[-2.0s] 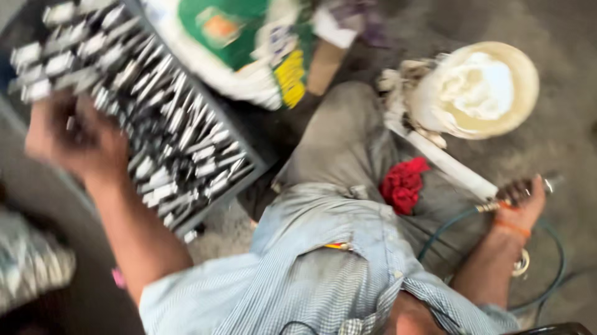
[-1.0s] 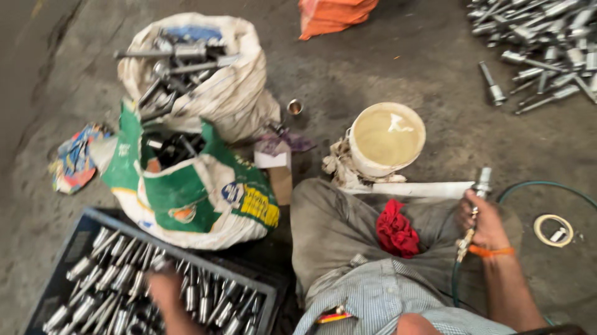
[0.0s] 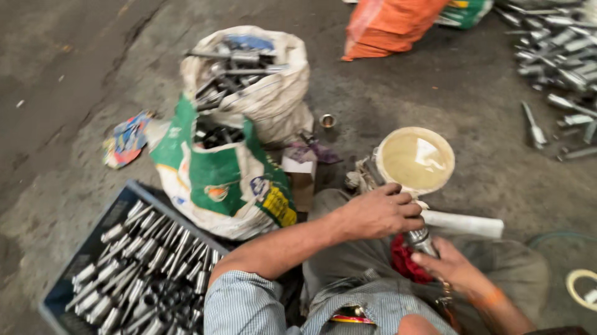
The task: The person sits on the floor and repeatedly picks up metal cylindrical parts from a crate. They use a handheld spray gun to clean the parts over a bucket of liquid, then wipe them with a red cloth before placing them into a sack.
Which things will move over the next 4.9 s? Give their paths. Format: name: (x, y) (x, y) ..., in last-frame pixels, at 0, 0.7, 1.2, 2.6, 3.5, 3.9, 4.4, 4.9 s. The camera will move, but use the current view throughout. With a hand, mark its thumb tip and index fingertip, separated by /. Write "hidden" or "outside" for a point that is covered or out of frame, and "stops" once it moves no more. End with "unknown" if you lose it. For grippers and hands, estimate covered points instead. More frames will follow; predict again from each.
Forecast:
metal air nozzle with orange valve and teal hose: (435, 270) (429, 260) (440, 266) (460, 275) (452, 246) (459, 237) (481, 221) (482, 198)
steel cylindrical part with shaft: (409, 221) (427, 190) (429, 205) (445, 204) (422, 192) (425, 189) (433, 181) (430, 167)
left hand: (403, 228)/(416, 224) (408, 180)/(412, 141) (411, 158)/(406, 131) (456, 213)/(458, 238) (431, 198)/(452, 218) (433, 194)/(459, 210) (438, 192)/(459, 200) (439, 185)/(456, 188)
right hand: (414, 257)/(407, 249) (411, 240)/(419, 233) (416, 256)/(420, 240) (467, 256)/(461, 248) (439, 259)/(446, 226) (455, 247)/(454, 223) (502, 219)/(468, 209) (509, 194)/(457, 193)

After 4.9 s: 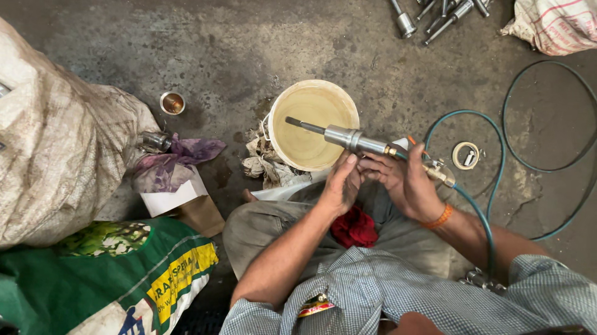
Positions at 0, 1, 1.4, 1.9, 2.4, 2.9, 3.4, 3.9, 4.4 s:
metal air nozzle with orange valve and teal hose: (396, 154) (374, 140) (371, 138) (388, 180) (361, 210) (379, 276) (387, 227) (392, 220) (424, 148)
steel cylindrical part with shaft: (332, 134) (319, 129) (316, 128) (331, 139) (321, 144) (359, 236) (367, 170) (372, 166) (442, 85)
left hand: (352, 157)/(366, 148) (350, 154)/(363, 146) (349, 154)/(358, 144) (323, 133)/(348, 134) (319, 139)/(335, 150) (381, 278)/(400, 254) (373, 206)/(359, 169) (385, 196)/(359, 138) (309, 169)/(286, 137)
right hand: (422, 145)/(368, 150) (384, 131)/(357, 136) (380, 130)/(354, 135) (389, 182)/(376, 155) (391, 215)/(397, 198) (379, 270)/(358, 270) (363, 216)/(360, 194) (375, 211)/(381, 186) (424, 109)/(426, 109)

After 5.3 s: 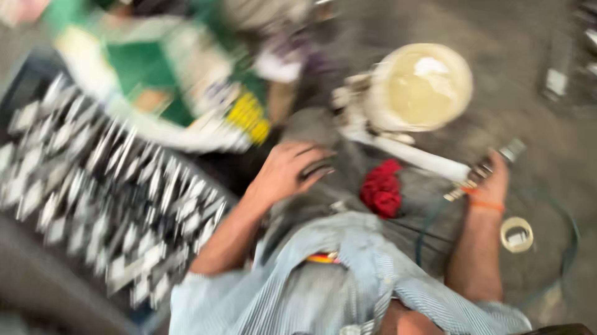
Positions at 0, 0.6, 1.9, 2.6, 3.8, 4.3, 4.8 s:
metal air nozzle with orange valve and teal hose: (483, 171) (480, 172) (399, 216) (396, 221) (402, 196) (445, 199) (444, 220)
steel cylindrical part with shaft: hidden hidden (360, 175) (374, 189) (405, 141) (497, 160) (493, 174)
left hand: (326, 172)/(327, 154) (131, 157)/(117, 153) (331, 169)/(342, 155) (354, 151)/(338, 146) (440, 152)/(432, 123) (404, 240)/(432, 229) (436, 207)/(435, 194)
right hand: (491, 145)/(495, 158) (492, 146)/(487, 166) (381, 222)/(395, 193) (374, 223)/(375, 201) (385, 185)/(389, 174) (460, 180)/(447, 178) (447, 197)/(445, 205)

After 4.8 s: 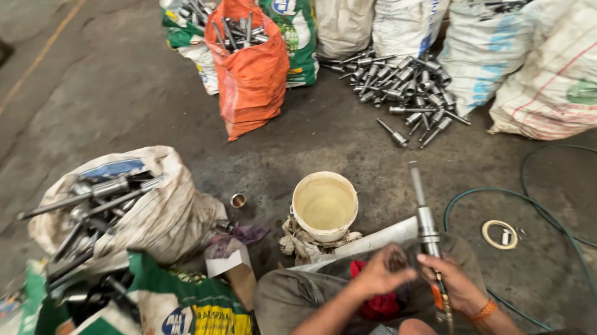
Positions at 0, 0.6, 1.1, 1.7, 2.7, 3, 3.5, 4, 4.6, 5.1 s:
metal air nozzle with orange valve and teal hose: (438, 277) (399, 288) (389, 274) (387, 264) (395, 225) (391, 217) (372, 208) (365, 205) (362, 202) (382, 219)
steel cylindrical part with shaft: (424, 216) (357, 233) (347, 231) (344, 228) (344, 210) (340, 207) (328, 205) (325, 205) (323, 205) (330, 206)
left hand: (416, 273)/(408, 263) (370, 241)/(385, 252) (359, 233)/(375, 240) (354, 230)/(375, 235) (355, 223)/(370, 218) (352, 220)/(366, 214) (343, 216)/(355, 207) (341, 216)/(352, 204) (340, 214)/(349, 202) (331, 209)/(351, 206)
right hand: (420, 257)/(426, 264) (398, 277)/(395, 263) (389, 279)/(371, 258) (381, 277)/(369, 247) (404, 216)/(380, 225) (403, 212)/(376, 225) (378, 199)/(361, 211) (365, 198)/(355, 204) (361, 197)/(351, 207) (378, 216)/(366, 214)

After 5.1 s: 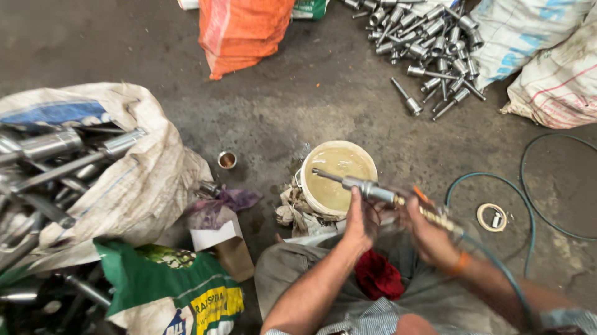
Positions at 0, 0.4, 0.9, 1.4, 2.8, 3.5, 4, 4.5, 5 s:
metal air nozzle with orange valve and teal hose: (412, 206) (389, 246) (393, 261) (390, 289) outside (399, 284) (399, 264) (405, 252) (464, 202)
steel cylindrical part with shaft: (351, 183) (353, 193) (358, 197) (372, 246) (322, 241) (365, 237) (364, 222) (382, 203) (469, 147)
left hand: (353, 188)/(375, 186) (355, 186)/(366, 199) (362, 192)/(373, 204) (400, 286)/(403, 265) (326, 226)/(325, 229) (385, 241)/(378, 228) (384, 222)/(367, 195) (394, 211)/(371, 178) (352, 225)/(342, 208)
right hand: (410, 203)/(390, 196) (402, 251)/(391, 236) (404, 251)/(415, 223) (385, 288)/(372, 269) (361, 316)/(436, 293) (386, 269)/(375, 274) (378, 256)/(375, 233) (383, 234)/(379, 218) (457, 170)/(459, 168)

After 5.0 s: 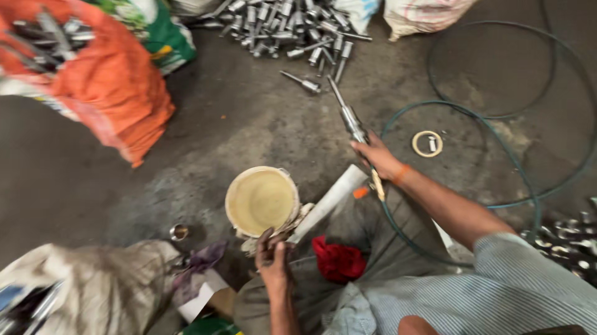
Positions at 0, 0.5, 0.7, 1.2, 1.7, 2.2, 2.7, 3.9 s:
metal air nozzle with orange valve and teal hose: (370, 163) (347, 69) (360, 133) (364, 145) (381, 161) (379, 174) (344, 188) (369, 238)
steel cylindrical part with shaft: (347, 114) (335, 30) hidden hidden hidden hidden hidden hidden
left hand: (282, 242)/(271, 229) (266, 254)/(254, 247) (270, 275)/(259, 270) outside outside unknown
right hand: (348, 140)/(353, 134) (320, 38)/(325, 40) (340, 114)/(347, 121) (343, 126)/(350, 130) (361, 138)/(375, 150) (362, 151)/(371, 161) (328, 187)/(337, 190) (351, 260)/(344, 241)

